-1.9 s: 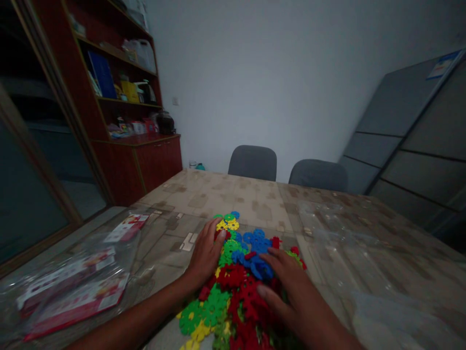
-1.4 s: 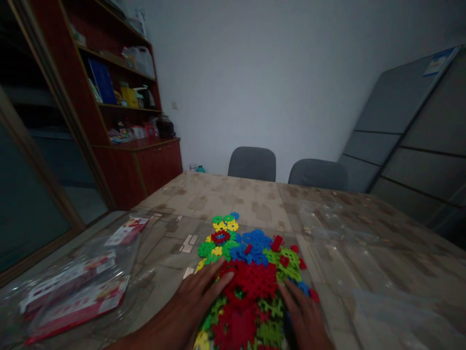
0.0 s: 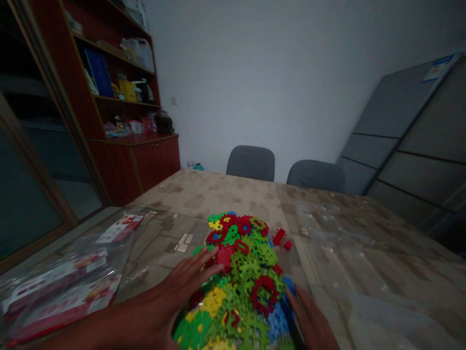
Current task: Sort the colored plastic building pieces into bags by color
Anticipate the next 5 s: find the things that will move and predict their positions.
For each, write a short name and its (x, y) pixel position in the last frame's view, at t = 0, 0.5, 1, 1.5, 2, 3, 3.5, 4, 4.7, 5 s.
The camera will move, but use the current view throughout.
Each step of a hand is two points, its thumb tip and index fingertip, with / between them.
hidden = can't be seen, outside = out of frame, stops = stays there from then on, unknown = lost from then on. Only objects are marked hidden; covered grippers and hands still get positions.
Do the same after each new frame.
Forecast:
pile of colorful plastic building pieces: (239, 278) (240, 270) (245, 269) (249, 267) (248, 267) (240, 274) (234, 268) (238, 269) (229, 270) (226, 269)
left hand: outside/(220, 268) (230, 340)/(236, 277) (225, 328)/(238, 281) (218, 312)/(232, 276) (209, 286)/(222, 260) (221, 254)/(221, 229) (222, 257)/(228, 242) (225, 253)/(221, 229) (218, 223)/(223, 217) (228, 217)/(228, 212)
right hand: (281, 333)/(284, 289) (270, 303)/(267, 269) (281, 290)/(277, 261) (301, 267)/(293, 261) (380, 250)/(373, 248) unknown

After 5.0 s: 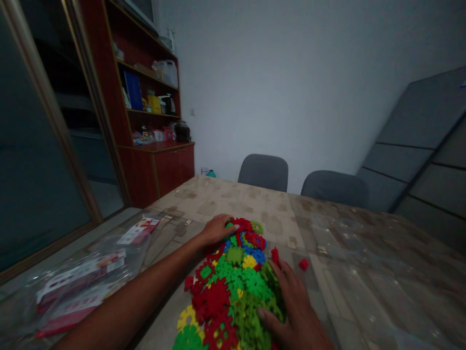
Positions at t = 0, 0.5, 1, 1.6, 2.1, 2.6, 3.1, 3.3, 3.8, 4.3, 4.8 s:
pile of colorful plastic building pieces: (237, 284) (238, 295) (243, 288) (240, 303) (239, 301) (241, 296) (247, 301) (245, 306) (237, 306) stops
left hand: (240, 227)/(240, 222) (252, 255)/(254, 255) (255, 227)/(256, 222) (231, 297)/(237, 298) (219, 279)/(225, 282) outside/(243, 327) (219, 321)/(233, 308) (216, 301)/(227, 290) (216, 297)/(228, 278) outside/(240, 305) outside/(228, 304)
right hand: (264, 308)/(269, 264) (272, 274)/(269, 256) (260, 231)/(263, 229) outside/(263, 312) (270, 332)/(267, 286) (273, 335)/(268, 296) (290, 293)/(280, 284) (296, 289)/(287, 290) (277, 342)/(274, 332) (285, 329)/(281, 322) (275, 322)/(266, 301)

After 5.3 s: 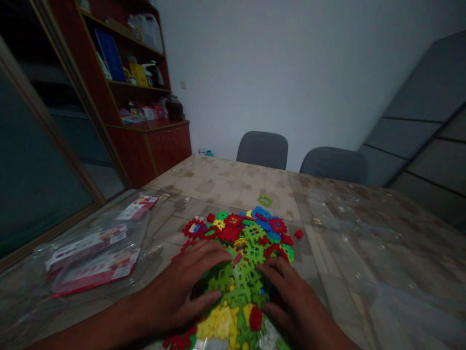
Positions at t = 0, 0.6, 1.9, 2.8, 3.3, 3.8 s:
left hand: (219, 289)/(236, 261) (226, 301)/(241, 274) (234, 325)/(245, 273) (234, 314)/(243, 274) (242, 340)/(254, 282) outside/(301, 328)
right hand: (271, 303)/(253, 270) (270, 299)/(256, 266) (277, 319)/(252, 273) unknown

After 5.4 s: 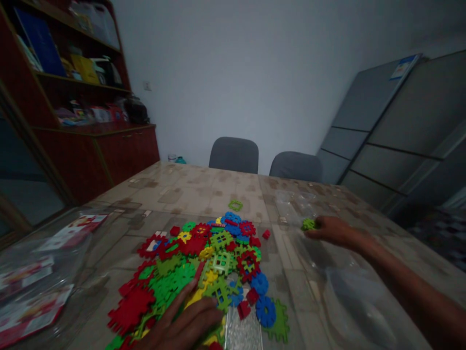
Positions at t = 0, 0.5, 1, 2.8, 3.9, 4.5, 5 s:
pile of colorful plastic building pieces: (200, 276) (200, 276) (200, 276) (203, 285) (209, 279) (205, 282) (206, 282)
bunch of lime green lattice pieces: (309, 225) (299, 227) (298, 230) (297, 236) stops
bunch of red plastic pieces: hidden hidden hidden (140, 349) (204, 306) (208, 349) outside
right hand: (307, 231)/(315, 234) (295, 232)/(296, 225) (298, 230)/(300, 227) (222, 330)/(215, 325) (215, 331)/(212, 321) (229, 315)/(218, 320) outside/(199, 319)

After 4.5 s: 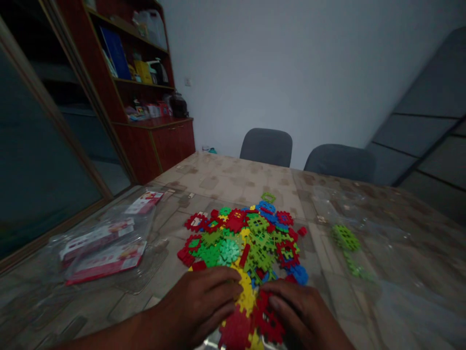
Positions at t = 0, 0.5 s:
bunch of red plastic pieces: (251, 321) (238, 325)
left hand: (231, 297)/(244, 291) (188, 282)/(214, 261)
right hand: (269, 297)/(257, 299) (242, 323)/(239, 293)

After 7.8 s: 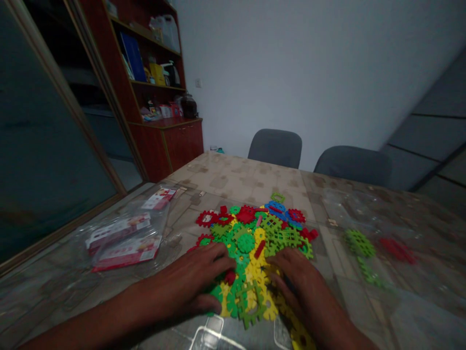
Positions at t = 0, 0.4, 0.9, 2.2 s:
left hand: (218, 313)/(232, 280) (214, 315)/(226, 297) (218, 276)/(231, 253) (179, 302)/(202, 301)
right hand: (270, 279)/(259, 272) (264, 290)/(251, 271) (252, 314)/(246, 296) (266, 292)/(261, 294)

